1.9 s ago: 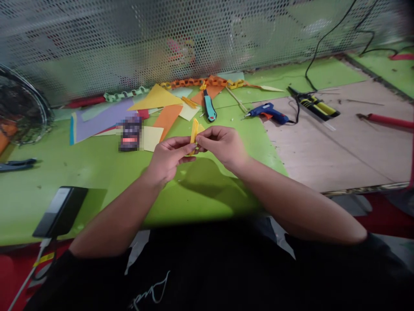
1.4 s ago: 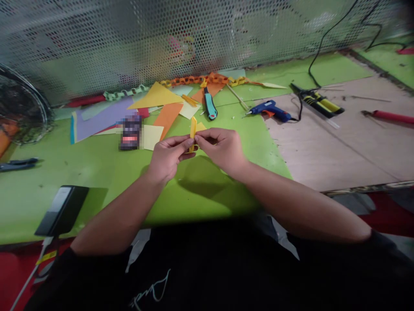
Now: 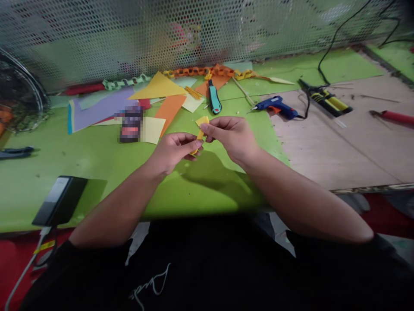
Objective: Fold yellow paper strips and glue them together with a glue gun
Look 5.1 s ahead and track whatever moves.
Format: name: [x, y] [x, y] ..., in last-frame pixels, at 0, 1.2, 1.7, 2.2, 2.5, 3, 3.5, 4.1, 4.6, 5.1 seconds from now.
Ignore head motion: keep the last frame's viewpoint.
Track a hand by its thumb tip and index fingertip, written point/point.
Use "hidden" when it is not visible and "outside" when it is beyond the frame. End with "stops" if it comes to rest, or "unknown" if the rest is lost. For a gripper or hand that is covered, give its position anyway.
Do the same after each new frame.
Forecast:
folded yellow paper strip: [201, 136] [168, 118] [160, 114] [164, 116] [164, 116] [184, 126] [189, 131] [186, 127] [190, 127] [189, 128]
folded yellow paper strip: [193, 92] [193, 92] [192, 91] [191, 89] [191, 83] [190, 127] [202, 126] [194, 135] [196, 136] [194, 128]
left hand: [206, 143]/[201, 144] [173, 114]/[172, 120] [164, 108]/[165, 115] [167, 111]/[169, 117] [169, 112]/[169, 117] [188, 125]/[186, 126] [192, 136]/[189, 135] [192, 128]/[192, 127] stops

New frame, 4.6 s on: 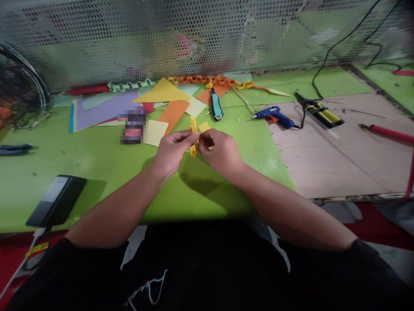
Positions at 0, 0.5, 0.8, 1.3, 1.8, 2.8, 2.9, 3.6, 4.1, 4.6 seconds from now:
folded yellow paper strip: [194, 131] [193, 133] [194, 134] [190, 130] [186, 129] [196, 134] [194, 134] [196, 141] stops
left hand: [199, 134]/[196, 132] [199, 134]/[196, 135] [198, 133]/[195, 136] [194, 129]/[193, 132] [192, 128]/[189, 131] [200, 134]/[197, 136] [199, 133]/[195, 135] [199, 140]/[197, 140] stops
right hand: [199, 143]/[198, 143] [196, 134]/[198, 133] [195, 135]/[200, 134] [195, 138]/[199, 137] [197, 137]/[199, 136] [201, 136]/[195, 135] [200, 137]/[193, 135] [196, 166]/[191, 119] [197, 163]/[189, 122] [194, 169]/[188, 123]

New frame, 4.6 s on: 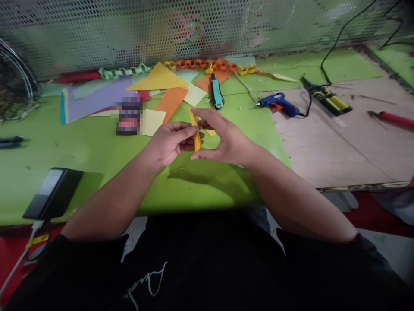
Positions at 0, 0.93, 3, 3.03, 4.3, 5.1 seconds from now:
folded yellow paper strip: [196, 131] [200, 134] [201, 125] [201, 125] [202, 125] [202, 151]
left hand: [199, 127]/[196, 130] [205, 132]/[205, 134] [205, 131]/[202, 140] [205, 131]/[202, 140] [207, 129]/[207, 140] [201, 145]/[211, 148]
right hand: [193, 160]/[186, 110] [203, 125]/[196, 131] [203, 119]/[195, 116] [203, 119]/[195, 117] [199, 118]/[204, 123] [207, 129]/[203, 134]

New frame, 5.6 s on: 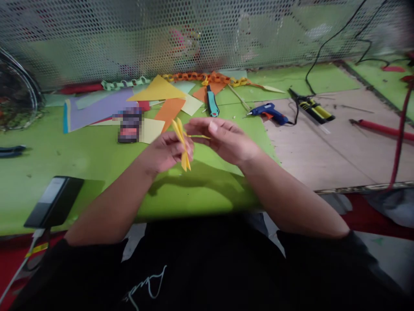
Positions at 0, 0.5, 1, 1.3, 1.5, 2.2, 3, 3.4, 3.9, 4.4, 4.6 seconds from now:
folded yellow paper strip: [182, 145] [149, 106] [159, 110] [160, 112] [168, 121] [182, 127] [176, 123] [177, 121] [178, 123] [190, 129] [190, 131]
short folded yellow paper strip: [187, 138] [187, 138] [181, 137] [179, 130] [175, 114] hidden hidden hidden hidden hidden hidden
left hand: [189, 151]/[188, 153] [152, 103]/[149, 107] [162, 108]/[159, 111] [165, 110]/[160, 112] [173, 119]/[167, 119] [184, 128]/[175, 127] [177, 121]/[176, 123] [180, 121]/[176, 122] [182, 125]/[177, 124] [195, 136]/[190, 136] [194, 134]/[187, 135]
right hand: [204, 132]/[191, 132] [196, 138]/[204, 142] [192, 141]/[191, 139] [186, 129]/[186, 130] [185, 116]/[192, 114] [183, 127]/[188, 123] [188, 136]/[178, 124] [183, 136]/[185, 139] [182, 134]/[186, 134] [190, 125]/[189, 111] [190, 126]/[185, 116]

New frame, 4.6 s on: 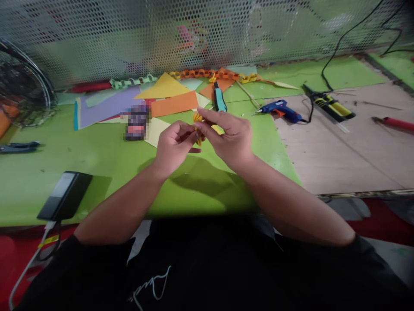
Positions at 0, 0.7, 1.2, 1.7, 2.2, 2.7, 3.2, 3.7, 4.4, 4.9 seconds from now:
folded yellow paper strip: [198, 129] [197, 128] [198, 130] [196, 130] [198, 142] [197, 147] [199, 146] [200, 142] [202, 132] [202, 132]
left hand: [202, 132]/[195, 134] [202, 131]/[195, 132] [203, 132]/[197, 133] [201, 130]/[194, 131] [201, 142]/[198, 141] [200, 148]/[200, 146] [202, 147]/[200, 146] [202, 141]/[200, 143] [206, 137]/[203, 134] [205, 134]/[204, 134]
right hand: [198, 124]/[193, 114] [202, 120]/[192, 114] [198, 117]/[199, 118] [199, 120]/[195, 109] [201, 131]/[196, 120] [203, 138]/[203, 129] [202, 134]/[198, 127] [204, 125]/[202, 122] [195, 118]/[208, 129] [198, 119]/[211, 128]

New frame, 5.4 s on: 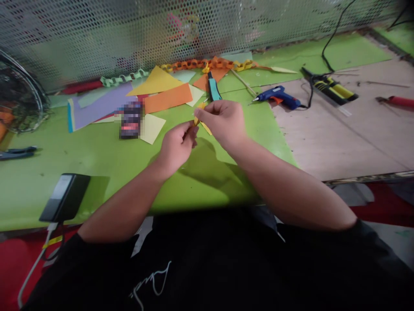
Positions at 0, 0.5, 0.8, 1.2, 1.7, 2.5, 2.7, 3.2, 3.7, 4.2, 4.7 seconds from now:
folded yellow paper strip: [197, 119] [197, 114] [197, 116] [197, 123] [199, 119] [194, 112] [195, 112] [195, 112] [191, 109] [187, 108] [193, 110]
left hand: [199, 128]/[201, 133] [200, 126]/[199, 131] [199, 129]/[199, 133] [196, 133]/[204, 139] [197, 125]/[202, 127] [195, 124]/[198, 128] [197, 124]/[198, 131] [195, 124]/[198, 123] [191, 121]/[193, 124] [190, 119]/[191, 121] [193, 123]/[195, 123]
right hand: [192, 109]/[204, 121] [186, 104]/[196, 117] [190, 108]/[195, 117] [192, 114]/[201, 122] [190, 100]/[209, 114] [187, 115]/[196, 120] [185, 115]/[196, 121] [185, 115]/[202, 120] [190, 115]/[188, 95] [193, 117]/[182, 108] [192, 118]/[194, 121]

